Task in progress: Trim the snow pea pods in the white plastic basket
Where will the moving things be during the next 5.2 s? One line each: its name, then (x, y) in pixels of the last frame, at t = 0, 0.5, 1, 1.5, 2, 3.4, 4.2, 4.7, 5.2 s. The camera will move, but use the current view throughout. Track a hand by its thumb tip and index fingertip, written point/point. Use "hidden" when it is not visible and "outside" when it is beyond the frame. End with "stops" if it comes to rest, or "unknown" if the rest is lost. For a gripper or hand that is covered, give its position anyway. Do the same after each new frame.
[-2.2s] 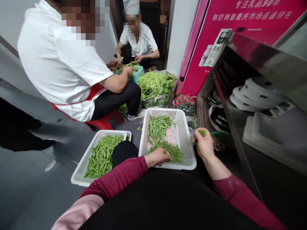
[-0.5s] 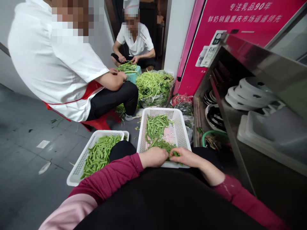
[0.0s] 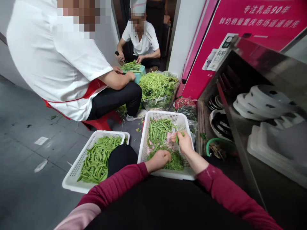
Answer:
handful of green snow pea pods: (178, 137) (178, 146) (178, 156) (178, 157) (187, 155) (175, 155) (178, 159) (180, 163) (197, 156)
right hand: (177, 134)/(175, 135) (173, 131)/(172, 132) (173, 154)/(176, 159) (175, 157)/(172, 158) (181, 152)/(178, 150) (170, 157)/(170, 155) (176, 160)/(173, 160) (176, 161)/(175, 162) (189, 153)/(189, 151)

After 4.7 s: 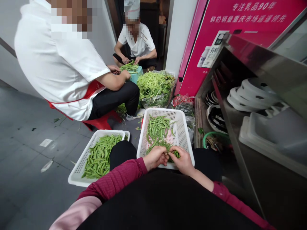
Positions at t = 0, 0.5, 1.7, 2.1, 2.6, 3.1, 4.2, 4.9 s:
handful of green snow pea pods: (175, 153) (190, 146) hidden (178, 145) (180, 156) (183, 161) hidden (173, 145)
left hand: (167, 153)/(168, 155) (161, 155)/(166, 146) unknown
right hand: (171, 152)/(170, 153) (183, 144)/(183, 143) (171, 134)/(171, 133) (171, 140)/(172, 143) (173, 153)/(175, 152) (176, 158)/(175, 158) unknown

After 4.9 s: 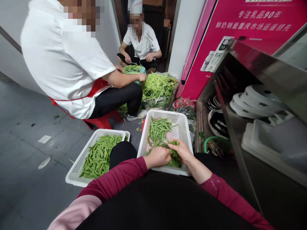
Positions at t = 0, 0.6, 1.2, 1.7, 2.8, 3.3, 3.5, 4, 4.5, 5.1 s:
handful of green snow pea pods: (175, 148) (177, 158) (179, 126) hidden (179, 158) (182, 141) (177, 123) (176, 138) (178, 155) (187, 166)
left hand: (169, 156)/(167, 158) (165, 157)/(167, 156) (165, 157)/(166, 160) (159, 157)/(161, 157) (166, 151)/(170, 145) (164, 150)/(167, 155) (159, 160)/(165, 154) (162, 149)/(161, 152) (171, 153)/(170, 154) (165, 152)/(168, 144)
right hand: (168, 145)/(171, 143) (173, 159)/(172, 158) (174, 127)/(174, 127) (169, 132)/(170, 132) (172, 157)/(174, 155) (179, 136)/(178, 136) (173, 125)/(174, 123) (170, 135)/(171, 136) (172, 147)/(174, 149) (178, 162)/(180, 161)

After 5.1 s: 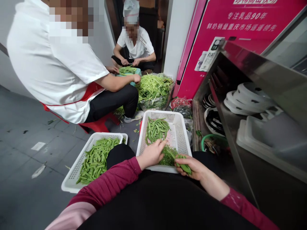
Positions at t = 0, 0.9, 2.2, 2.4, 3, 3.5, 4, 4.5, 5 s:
handful of green snow pea pods: (184, 165) (172, 122) (175, 147) (179, 147) (170, 158) (168, 134) (168, 140) (179, 152) (181, 161)
left hand: (162, 153)/(165, 145) (159, 164)/(164, 158) (161, 153)/(162, 157) (159, 159)/(162, 160) (164, 158)/(162, 161) (156, 163)/(160, 160) (156, 157)/(159, 158) (169, 153)/(168, 156) (154, 141)/(155, 143)
right hand: (176, 162)/(177, 161) (168, 125)/(169, 123) (170, 148)/(171, 145) (174, 146)/(177, 144) (171, 158)/(168, 156) (170, 134)/(169, 133) (169, 142)/(168, 142) (173, 145)/(174, 147) (174, 155)/(176, 155)

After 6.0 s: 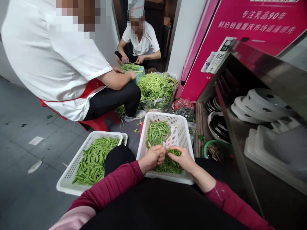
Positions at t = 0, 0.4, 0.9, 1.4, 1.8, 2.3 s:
handful of green snow pea pods: (175, 153) (175, 152) (176, 150) (173, 155) (171, 159) (185, 157)
left hand: (166, 147)/(164, 153) (158, 165)/(164, 162) (161, 156)/(164, 157) (169, 154)/(167, 155) (168, 152)/(166, 153) (161, 150)/(159, 152)
right hand: (169, 154)/(167, 152) (170, 139)/(168, 139) (169, 148)/(167, 147) (170, 158)/(169, 155) (171, 159)/(167, 155) (179, 157)/(178, 153)

